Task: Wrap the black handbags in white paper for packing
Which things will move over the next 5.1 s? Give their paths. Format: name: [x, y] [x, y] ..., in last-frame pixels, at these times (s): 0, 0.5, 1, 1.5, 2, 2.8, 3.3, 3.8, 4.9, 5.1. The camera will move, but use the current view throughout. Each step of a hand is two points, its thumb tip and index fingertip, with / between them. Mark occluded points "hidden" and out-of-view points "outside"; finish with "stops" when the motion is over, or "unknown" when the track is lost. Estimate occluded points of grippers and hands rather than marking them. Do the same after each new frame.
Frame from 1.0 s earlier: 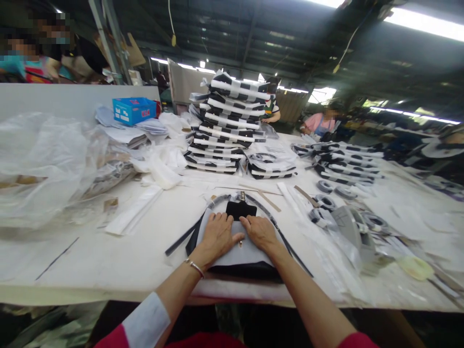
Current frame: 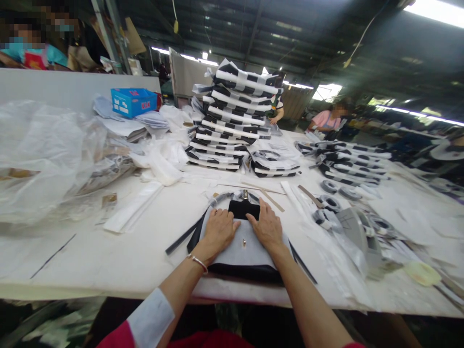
translucent white wrapping sheet: [243, 245] [244, 248] [242, 251] [240, 255] [238, 255] [243, 254] [242, 253] [241, 256] [243, 255] [245, 247]
left hand: [239, 222]/[232, 221] [225, 219]/[227, 218] [222, 225]/[233, 218] [220, 220]/[230, 219] [222, 220]/[231, 219] [246, 274]/[248, 262] [247, 273]/[248, 262] [246, 274]/[248, 263] [236, 252]/[242, 245] [225, 253]/[227, 236]
right hand: [251, 214]/[260, 201] [247, 225]/[252, 223] [247, 232]/[241, 226] [250, 245]/[240, 243] [246, 249]/[241, 248] [242, 249]/[242, 252] [245, 255]/[240, 252] [245, 247]/[248, 252] [247, 243]/[245, 230] [259, 248]/[255, 232]

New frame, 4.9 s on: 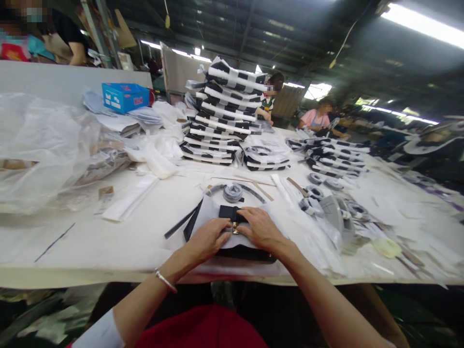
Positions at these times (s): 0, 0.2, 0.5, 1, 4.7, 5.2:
translucent white wrapping sheet: [234, 235] [237, 225] stops
left hand: [228, 234]/[234, 228] [219, 234]/[220, 220] [213, 253]/[222, 224] [210, 223]/[230, 216] unknown
right hand: [238, 227]/[236, 216] [249, 229]/[246, 217] [248, 253]/[236, 228] [251, 227]/[239, 215] unknown

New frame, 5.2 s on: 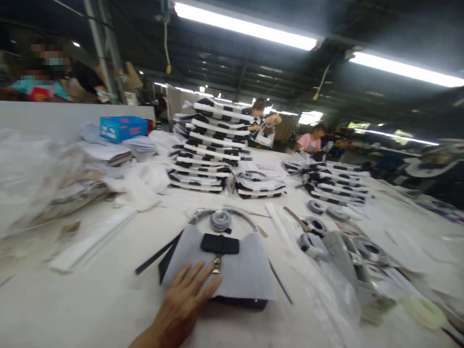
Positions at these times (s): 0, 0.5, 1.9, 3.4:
narrow white foam strips: hidden [310, 216] [228, 297] hidden
left hand: [191, 293]/[217, 280] [203, 299]/[215, 283] [202, 286]/[221, 280] [205, 295]/[220, 281]

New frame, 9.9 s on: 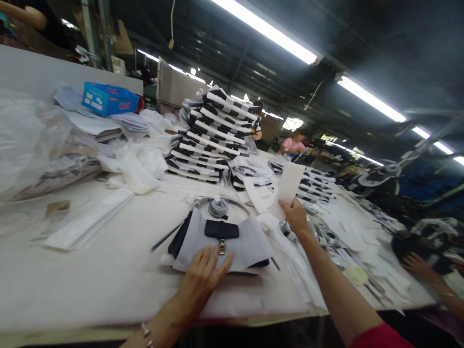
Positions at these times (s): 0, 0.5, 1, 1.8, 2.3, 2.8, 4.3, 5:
folded white foam pad: [290, 184] [219, 241] [221, 250] [223, 254] [223, 254] [226, 253] [226, 244] [223, 244]
left hand: [213, 267]/[232, 254] [216, 269]/[231, 256] [215, 276]/[223, 265] [214, 265]/[221, 248] [213, 272]/[222, 254] [215, 271]/[226, 259] [213, 252]/[225, 247] [206, 254]/[221, 249]
right hand: [281, 200]/[284, 201] [237, 244]/[224, 234] [226, 260]/[221, 243] [224, 276]/[223, 247] [227, 283]/[224, 251] [230, 272]/[226, 249] [229, 259]/[228, 250] [294, 252]/[286, 244]

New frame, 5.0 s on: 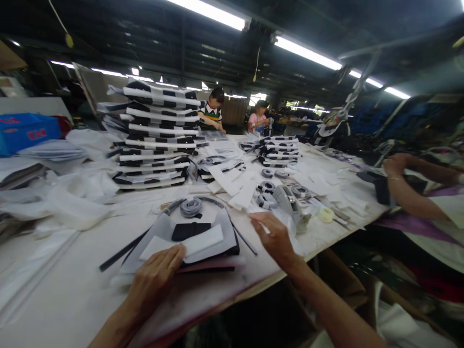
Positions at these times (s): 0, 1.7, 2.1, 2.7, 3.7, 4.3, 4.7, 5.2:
black handbag with gold clasp: [188, 242] [185, 229] [187, 241] [189, 243] stops
translucent white wrapping sheet: [190, 251] [184, 215] [192, 249] [194, 257] [192, 259] stops
narrow white foam strips: hidden [194, 236] [211, 262] [200, 277] [194, 278] [157, 286] [152, 290] [152, 287]
folded white foam pad: [187, 246] [179, 216] [181, 241] [190, 250] [189, 251] [189, 250] [188, 254] [189, 255]
left hand: [169, 264]/[185, 251] [149, 258]/[155, 237] [170, 262]/[179, 247] [179, 269]/[190, 255] [185, 271]/[198, 253] [209, 265]/[203, 265] [207, 268]/[215, 254] [206, 268]/[215, 254]

